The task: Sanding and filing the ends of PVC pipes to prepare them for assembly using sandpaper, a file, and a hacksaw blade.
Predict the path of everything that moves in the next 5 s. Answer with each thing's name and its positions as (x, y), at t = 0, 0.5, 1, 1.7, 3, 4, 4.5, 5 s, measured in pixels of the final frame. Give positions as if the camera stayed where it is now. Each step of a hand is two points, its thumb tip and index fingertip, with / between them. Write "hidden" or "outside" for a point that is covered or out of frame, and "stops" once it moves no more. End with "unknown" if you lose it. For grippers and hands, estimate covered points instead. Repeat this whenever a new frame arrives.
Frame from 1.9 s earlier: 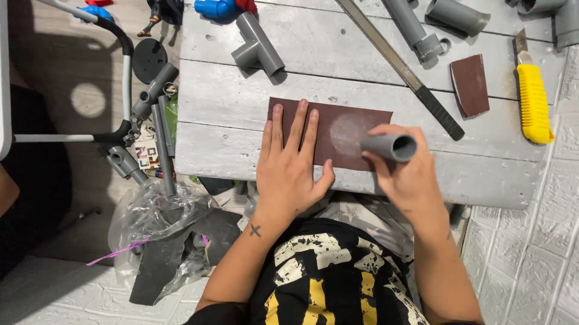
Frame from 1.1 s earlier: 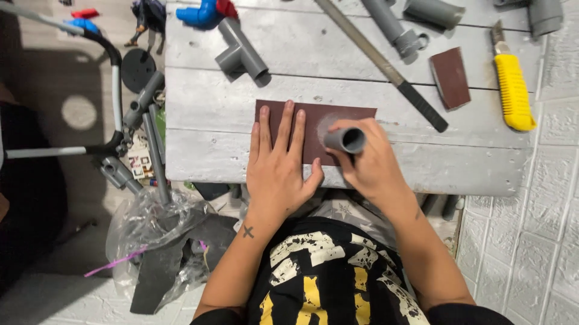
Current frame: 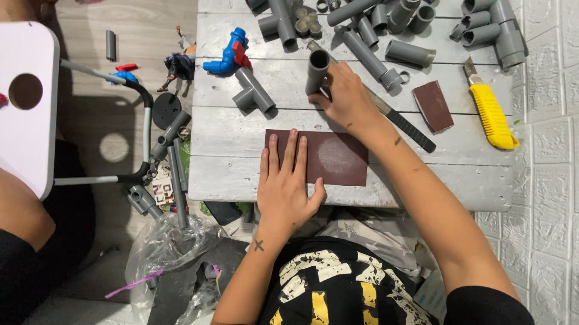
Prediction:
left hand: (319, 179)/(301, 136) (302, 177)/(306, 177) (292, 170)/(280, 195) (280, 169)/(282, 166) (322, 90)/(300, 34) (288, 83)/(266, 35) (312, 78)/outside (296, 119)/(250, 30)
right hand: (312, 98)/(315, 75) (401, 204)/(389, 196) (385, 245)/(390, 240) (374, 232)/(380, 225) (410, 176)/(401, 176) (406, 191)/(407, 187) (411, 187)/(408, 183) (401, 185)/(399, 180)

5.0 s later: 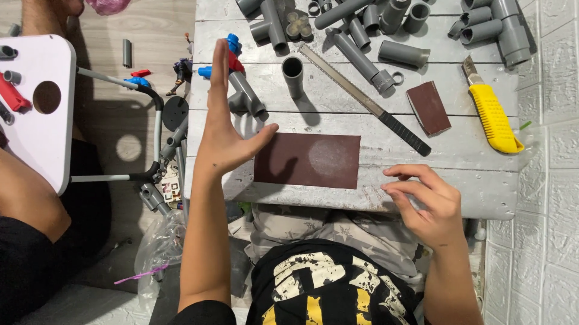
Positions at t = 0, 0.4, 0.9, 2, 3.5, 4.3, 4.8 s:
short gray PVC pipe: (293, 77) (293, 77) (286, 77) (327, 98) (319, 80) (323, 81) (328, 82)
left hand: (278, 127)/(225, 48) (244, 122)/(240, 96) (246, 172)/(248, 162) (241, 169)/(242, 156) (255, 165)/(257, 156) (228, 176)/(237, 182) (315, 177)/(302, 144)
right hand: (389, 193)/(387, 188) (353, 157)/(354, 134) (285, 81)/(270, 55) (337, 105)/(331, 84) (315, 95)/(308, 43) (361, 108)/(361, 70) (318, 105)/(328, 95)

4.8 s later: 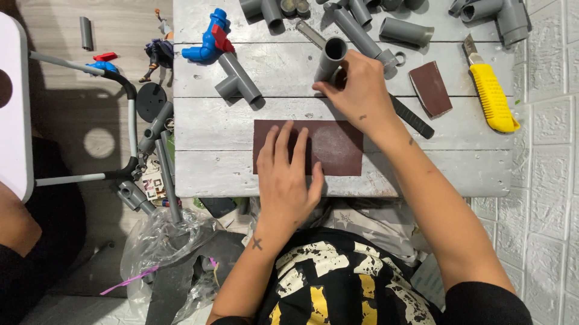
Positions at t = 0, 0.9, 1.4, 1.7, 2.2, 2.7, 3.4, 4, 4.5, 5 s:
short gray PVC pipe: (329, 60) (350, 154) (344, 127) (351, 147) (350, 123) (356, 147) (359, 138) (357, 124) (352, 80) (322, 52)
left hand: (318, 164)/(304, 130) (324, 162)/(299, 118) (324, 162)/(300, 119) (324, 162)/(300, 118) (325, 162)/(303, 120) (335, 161)/(302, 121) stops
right hand: (317, 86)/(329, 75) (336, 159)/(338, 145) (328, 137)/(337, 121) (333, 153)/(340, 137) (333, 137)/(341, 121) (336, 158)/(347, 140) (338, 149)/(349, 138) (336, 137)/(348, 122) (336, 99)/(342, 82) (326, 89)/(329, 43)

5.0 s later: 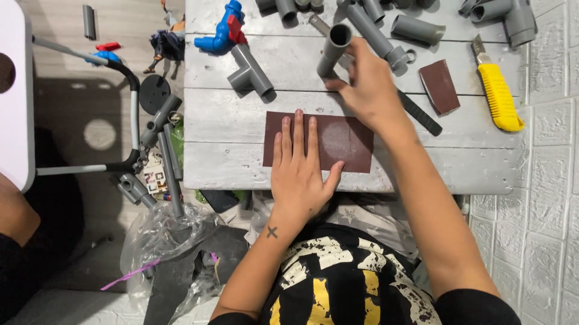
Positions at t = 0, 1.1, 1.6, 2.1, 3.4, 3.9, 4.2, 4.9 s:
short gray PVC pipe: (333, 51) (332, 51) (336, 53) (378, 157) (389, 133) (384, 149) (386, 124) (386, 122)
left hand: (342, 161)/(309, 119) (344, 163)/(314, 120) (345, 163)/(315, 121) (340, 159)/(307, 117) (356, 162)/(308, 117) stops
right hand: (335, 89)/(340, 43) (353, 81)/(361, 43) (333, 82)/(334, 63) (366, 169)/(367, 150) (369, 143)/(377, 128) (366, 157)/(371, 138) (370, 137)/(378, 119) (368, 136)/(377, 117)

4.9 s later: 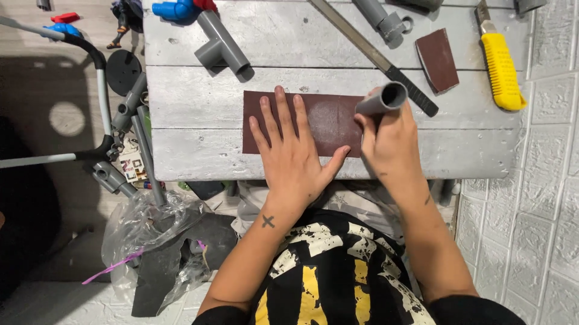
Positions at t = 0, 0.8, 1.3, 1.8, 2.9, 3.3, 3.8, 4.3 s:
short gray PVC pipe: (381, 101) (424, 140) (405, 158) (375, 141) (330, 133) (329, 133) (322, 146) (355, 143)
small brown sandpaper piece: (437, 61) (437, 61) (437, 61) (437, 61) (365, 142) (363, 132) (342, 135) (392, 134)
left hand: (349, 144)/(294, 96) (331, 160)/(323, 108) (362, 195)/(363, 185) (355, 170)/(360, 132) (325, 131)/(320, 117) (328, 134)/(318, 116) (334, 157)/(334, 128) (356, 152)/(350, 125)
right hand: (361, 116)/(371, 95) (383, 178)/(389, 128) (369, 191)/(370, 145) (354, 159)/(341, 126) (378, 182)/(372, 137) (382, 164)/(372, 126) (343, 163)/(336, 148) (384, 161)/(372, 134)

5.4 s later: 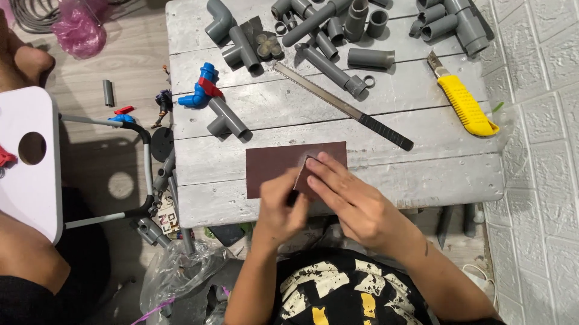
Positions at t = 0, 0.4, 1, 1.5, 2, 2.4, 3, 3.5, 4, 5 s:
short gray PVC pipe: (297, 183) (297, 183) (312, 193) (322, 202) (316, 201) (319, 197) (305, 202) (322, 216) (316, 209) (308, 208)
small brown sandpaper piece: (312, 180) (348, 155) (397, 146) (326, 171) (320, 169) (341, 155) (317, 172) (309, 183) (339, 174) (340, 181)
left hand: (307, 197)/(315, 174) (295, 181)/(309, 170) (295, 174)/(325, 173) (307, 176)/(337, 200) (302, 176)/(323, 194) (303, 176)/(332, 184) (290, 174)/(314, 190) (315, 184)/(325, 193) (303, 177)/(332, 194) (293, 176)/(322, 195)
right hand: (335, 202)/(311, 179) (375, 168)/(344, 147) (406, 153)/(379, 126) (342, 192)/(315, 174) (336, 180)/(312, 170) (365, 170)/(338, 155) (334, 189)/(309, 173) (329, 189)/(299, 182) (366, 185)/(333, 173) (360, 192)/(330, 179)

